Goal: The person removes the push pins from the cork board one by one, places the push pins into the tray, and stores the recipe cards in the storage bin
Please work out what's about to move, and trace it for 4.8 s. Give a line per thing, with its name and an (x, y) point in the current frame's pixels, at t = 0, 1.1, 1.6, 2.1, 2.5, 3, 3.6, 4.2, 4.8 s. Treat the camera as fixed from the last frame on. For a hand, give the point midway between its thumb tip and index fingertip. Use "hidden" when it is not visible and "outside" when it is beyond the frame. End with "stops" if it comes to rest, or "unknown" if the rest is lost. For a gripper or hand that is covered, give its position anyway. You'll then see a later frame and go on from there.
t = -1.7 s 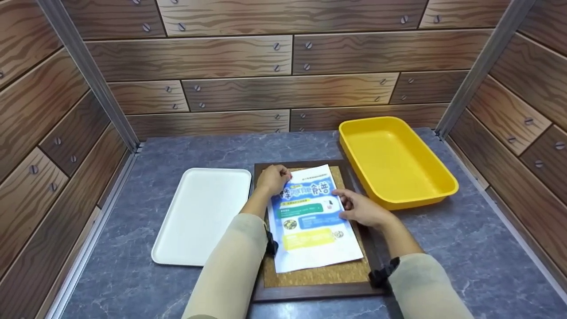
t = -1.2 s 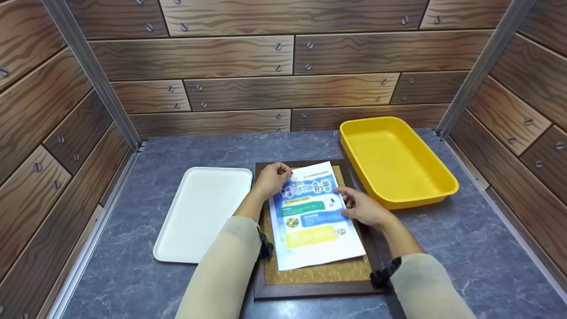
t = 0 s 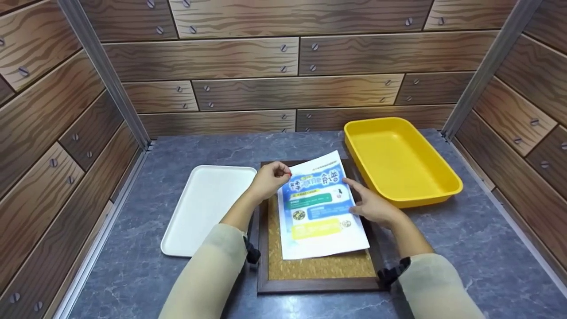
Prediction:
colorful recipe card: (321, 206) (337, 190) (356, 179) (372, 176) (381, 179) (388, 175) (390, 168) (394, 164) (396, 164)
red push pin: (289, 175) (268, 181) (261, 184) (253, 190) (246, 195) (239, 199) stops
left hand: (299, 180) (278, 185) (271, 188) (262, 195) (257, 198) (249, 202) stops
right hand: (353, 197) (371, 183) (389, 176) (405, 178) (414, 179) (424, 179) (435, 179) stops

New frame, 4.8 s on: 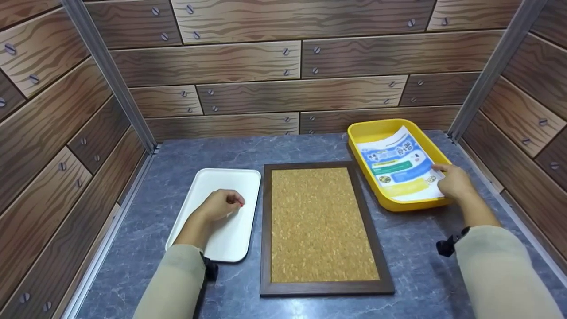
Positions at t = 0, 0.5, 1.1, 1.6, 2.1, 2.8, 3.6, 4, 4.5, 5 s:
left hand: (251, 208) (250, 208) (244, 204) (257, 181) unknown
right hand: (443, 180) (449, 179) (447, 164) (423, 143) (362, 157) (339, 182) (341, 185) (348, 185) (334, 216) (337, 225)

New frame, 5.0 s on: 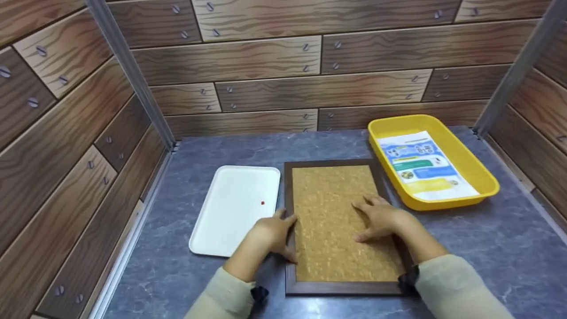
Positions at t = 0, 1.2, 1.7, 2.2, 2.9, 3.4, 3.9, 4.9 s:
colorful recipe card: (425, 165) (425, 165) (420, 163) (396, 166) (357, 171) (340, 212) (339, 212) (344, 216)
left hand: (306, 238) (307, 242) (282, 205) (271, 199) (267, 212) (264, 209) (275, 203) (326, 219)

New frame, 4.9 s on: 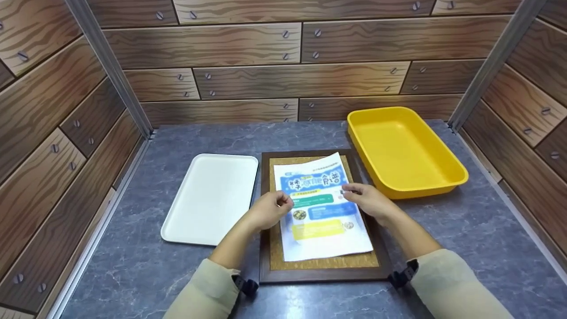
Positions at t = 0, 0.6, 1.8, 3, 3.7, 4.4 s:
red push pin: hidden (309, 177) (288, 165) (286, 168) stops
left hand: (301, 207) (316, 183) (298, 187) (300, 187) unknown
right hand: (349, 194) (317, 181) (296, 171) (295, 173) (294, 172) (296, 164)

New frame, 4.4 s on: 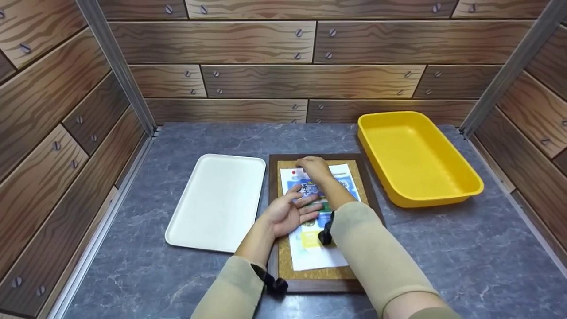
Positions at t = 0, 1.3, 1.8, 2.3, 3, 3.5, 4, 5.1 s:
colorful recipe card: (323, 214) (323, 214) (323, 214) (323, 214) (327, 201) (329, 222) stops
red push pin: (293, 173) (293, 173) (293, 173) (293, 173) (295, 158) stops
wood-framed cork board: (325, 221) (325, 221) (325, 221) (327, 220) (327, 203) stops
yellow plastic storage bin: (418, 159) (418, 159) (418, 159) (419, 159) (423, 158) (405, 127) (303, 154) (233, 214)
white rectangular tray: (217, 201) (217, 201) (219, 202) (218, 202) (218, 202) (218, 202) hidden (236, 150)
left hand: (308, 192) (288, 191) (188, 220) (320, 263) (328, 251) unknown

